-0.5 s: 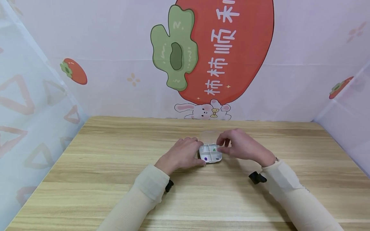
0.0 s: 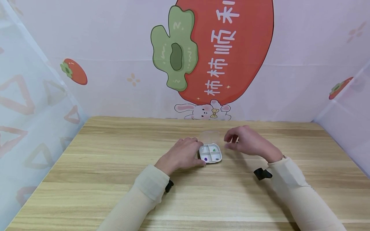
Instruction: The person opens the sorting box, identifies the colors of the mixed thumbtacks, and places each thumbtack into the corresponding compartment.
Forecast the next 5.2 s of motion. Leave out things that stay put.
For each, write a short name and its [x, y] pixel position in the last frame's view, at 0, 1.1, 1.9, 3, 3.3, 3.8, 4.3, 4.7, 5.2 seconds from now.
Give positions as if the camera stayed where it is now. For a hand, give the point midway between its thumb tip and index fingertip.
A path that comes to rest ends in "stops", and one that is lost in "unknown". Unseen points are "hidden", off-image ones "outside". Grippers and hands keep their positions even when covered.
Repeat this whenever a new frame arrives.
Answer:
right hand: [224, 146] [236, 144] stops

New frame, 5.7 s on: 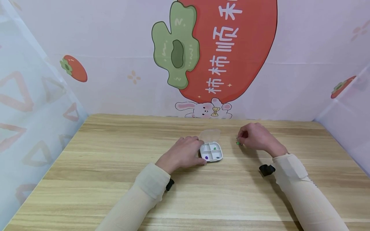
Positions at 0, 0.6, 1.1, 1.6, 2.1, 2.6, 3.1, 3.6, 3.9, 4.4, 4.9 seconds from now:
blue thumbtack: hidden hidden hidden hidden [234, 136] [231, 137] [227, 139] [223, 141] [222, 142] [221, 143] [219, 146]
right hand: [238, 141] [237, 141] [238, 140] [234, 139] [232, 139] [228, 140] [223, 142] [220, 144] [219, 145] [217, 147] [216, 149]

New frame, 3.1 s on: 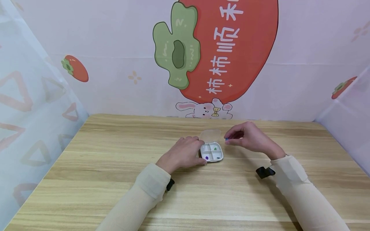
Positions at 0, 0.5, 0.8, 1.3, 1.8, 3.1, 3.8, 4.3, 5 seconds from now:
blue thumbtack: [227, 139] [223, 141] [223, 142] [221, 143] [220, 146] [217, 151] [217, 152] [215, 154] [215, 154]
right hand: [223, 142] [221, 144] [220, 145] [218, 147] [216, 149] [213, 155] [213, 156] [213, 156] [216, 153]

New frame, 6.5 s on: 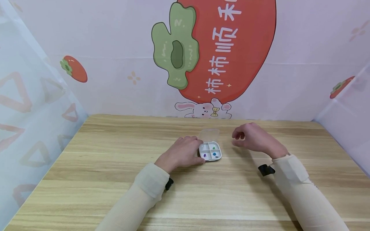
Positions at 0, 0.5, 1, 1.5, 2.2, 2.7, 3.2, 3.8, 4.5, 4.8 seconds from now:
purple thumbtack: hidden hidden [240, 144] [241, 144] [238, 140] [237, 137] [236, 137] [236, 138] [231, 138] [229, 138]
right hand: [231, 142] [235, 144] [239, 145] [240, 146] [239, 140] [235, 139] [233, 141] [233, 142] [228, 142] [224, 142]

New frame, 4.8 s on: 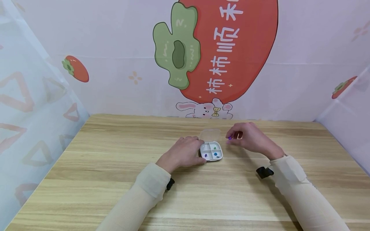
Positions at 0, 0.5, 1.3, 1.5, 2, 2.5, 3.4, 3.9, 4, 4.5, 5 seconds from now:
purple thumbtack: [230, 138] [227, 140] [220, 145] [218, 146] [214, 148] [212, 150] [211, 153] stops
right hand: [226, 142] [222, 143] [215, 150] [212, 151] [209, 152] [206, 154] stops

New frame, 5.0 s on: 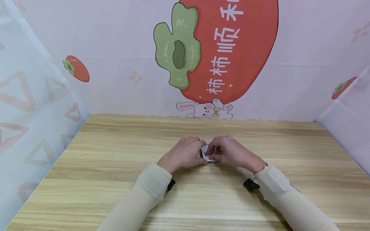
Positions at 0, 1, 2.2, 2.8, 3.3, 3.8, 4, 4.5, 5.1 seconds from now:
right hand: [207, 157] [211, 152] [219, 145] [226, 142] [234, 142] [235, 144] stops

